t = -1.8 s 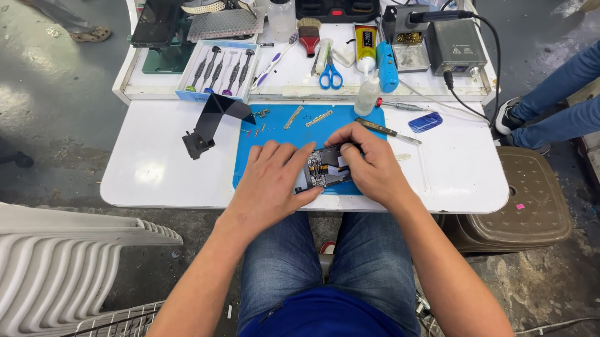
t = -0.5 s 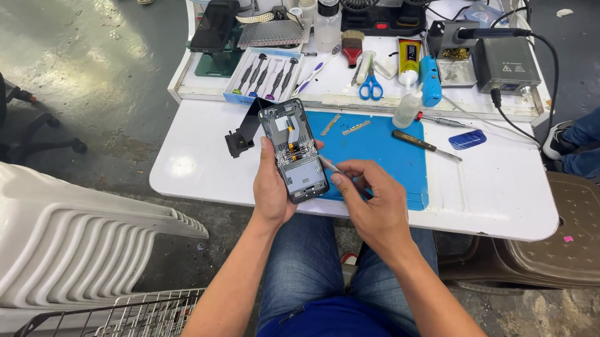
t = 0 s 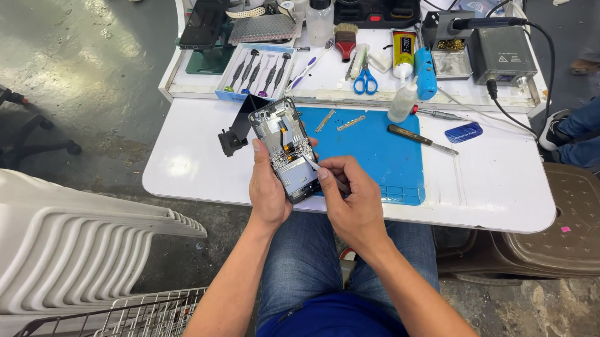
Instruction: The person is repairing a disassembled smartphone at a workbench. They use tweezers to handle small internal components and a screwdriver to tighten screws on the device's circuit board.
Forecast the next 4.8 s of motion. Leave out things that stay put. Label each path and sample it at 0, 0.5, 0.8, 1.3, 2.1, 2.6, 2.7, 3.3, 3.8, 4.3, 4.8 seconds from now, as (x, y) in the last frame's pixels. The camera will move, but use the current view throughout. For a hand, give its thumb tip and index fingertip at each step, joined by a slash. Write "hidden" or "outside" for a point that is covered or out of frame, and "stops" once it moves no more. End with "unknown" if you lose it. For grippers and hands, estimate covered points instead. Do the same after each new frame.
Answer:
disassembled foldable smartphone: (288, 151) (290, 151) (290, 151) (293, 152) (297, 154) (305, 155) stops
left hand: (251, 139)/(308, 137) (252, 139)/(309, 136) (254, 139)/(309, 139) (257, 137)/(309, 138) (289, 148)/(288, 125) (297, 147)/(305, 125) (297, 148)/(305, 125) (295, 147)/(306, 124) (295, 148)/(306, 124) (294, 146)/(307, 123) (304, 149)/(306, 129)
right hand: (324, 168)/(317, 166) (323, 169)/(316, 166) (324, 169)/(316, 168) (327, 168)/(318, 167) (330, 167)/(320, 168) (336, 161)/(326, 160) (335, 160)/(325, 159) (332, 159)/(323, 159) (333, 158)/(325, 158) (330, 157)/(321, 159) (332, 166)/(322, 167)

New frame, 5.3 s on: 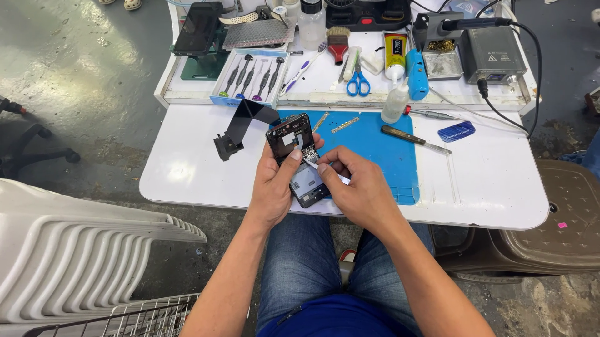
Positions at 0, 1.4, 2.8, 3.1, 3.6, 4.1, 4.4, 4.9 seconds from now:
disassembled foldable smartphone: (298, 161) (296, 161) (355, 166) (356, 154) (354, 134) (359, 149) stops
metal tweezers: (319, 168) (317, 168) (452, 165) stops
red-capped precision screwdriver: (430, 113) (430, 113) (422, 105) (452, 104) (419, 52) (403, 82) (391, 96) (388, 105)
left hand: (301, 152)/(300, 131) (285, 153)/(295, 132) (372, 137)/(379, 142) (354, 173)/(357, 134) (337, 142)/(342, 134) (340, 167)/(347, 149) (352, 157)/(351, 149) (342, 147)/(343, 155)
right hand: (325, 164)/(318, 167) (322, 164)/(316, 166) (437, 115)/(432, 110) (449, 115)/(445, 103) (407, 78)/(453, 14) (392, 106)/(426, 53) (383, 114)/(413, 65) (375, 118)/(395, 78)

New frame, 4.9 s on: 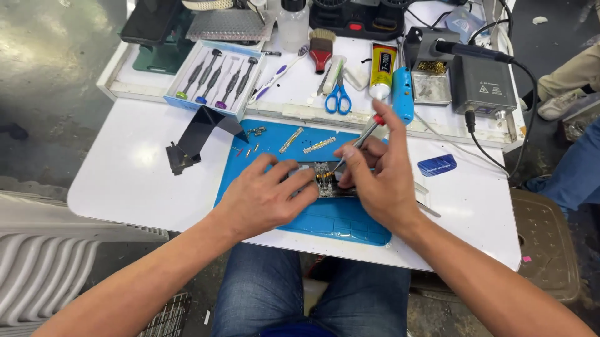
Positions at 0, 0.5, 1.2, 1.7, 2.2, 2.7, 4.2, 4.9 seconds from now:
red-capped precision screwdriver: (360, 141) (373, 147) (349, 148) (347, 148) (350, 146) (345, 149) (330, 158) (329, 164)
left hand: (305, 178)/(305, 188) (306, 212)/(313, 184) (298, 211)/(329, 193) stops
right hand: (346, 150)/(372, 105) (352, 153)/(386, 103) (345, 162)/(367, 119) (343, 167)/(362, 124) (345, 165)/(364, 123) (341, 169)/(355, 131) (344, 168)/(332, 149) (344, 168)/(330, 146)

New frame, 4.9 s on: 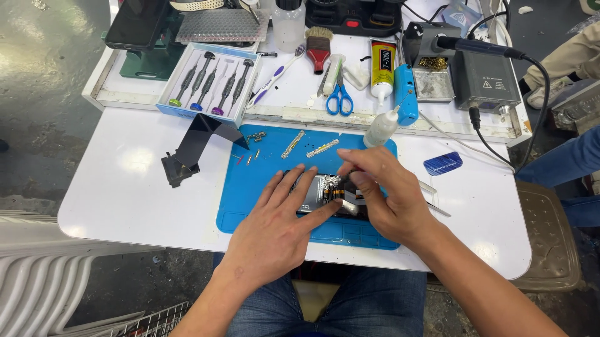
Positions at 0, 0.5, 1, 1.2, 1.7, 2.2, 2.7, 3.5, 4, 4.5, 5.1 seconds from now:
red-capped precision screwdriver: (348, 177) (364, 163) (365, 159) (365, 159) (356, 161) (349, 162) (338, 172) (334, 182) (339, 178) (336, 170) (359, 149)
left hand: (308, 220)/(339, 202) (332, 191)/(326, 184) (264, 171)/(265, 164) (255, 169)/(264, 162) (314, 211)/(308, 176) (324, 218)/(312, 177) (323, 219)/(312, 178) (324, 221)/(318, 186) (310, 201)/(315, 187) (318, 195)/(319, 186) (300, 185)/(298, 184)
right hand: (356, 175)/(342, 154) (354, 173)/(373, 129) (354, 170)/(373, 126) (354, 170)/(372, 126) (347, 172)/(364, 133) (339, 174)/(351, 134) (333, 176)/(329, 157) (334, 176)/(315, 158) (343, 169)/(322, 151) (334, 173)/(325, 136) (347, 159)/(366, 111)

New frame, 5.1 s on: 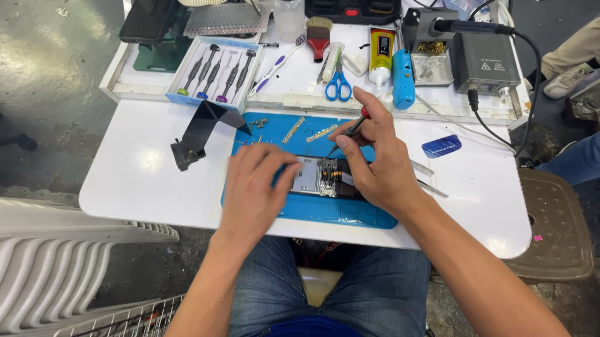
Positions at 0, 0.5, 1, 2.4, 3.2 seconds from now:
red-capped precision screwdriver: (350, 130) (342, 135) (340, 137) (328, 152) (327, 149)
left hand: (296, 167)/(295, 167) (261, 153)/(261, 151) (294, 164)/(297, 157) (311, 175)/(314, 163) (311, 174)/(315, 161)
right hand: (340, 140)/(355, 92) (336, 145)/(344, 99) (332, 147)/(335, 102) (324, 153)/(317, 128) (332, 144)/(315, 126)

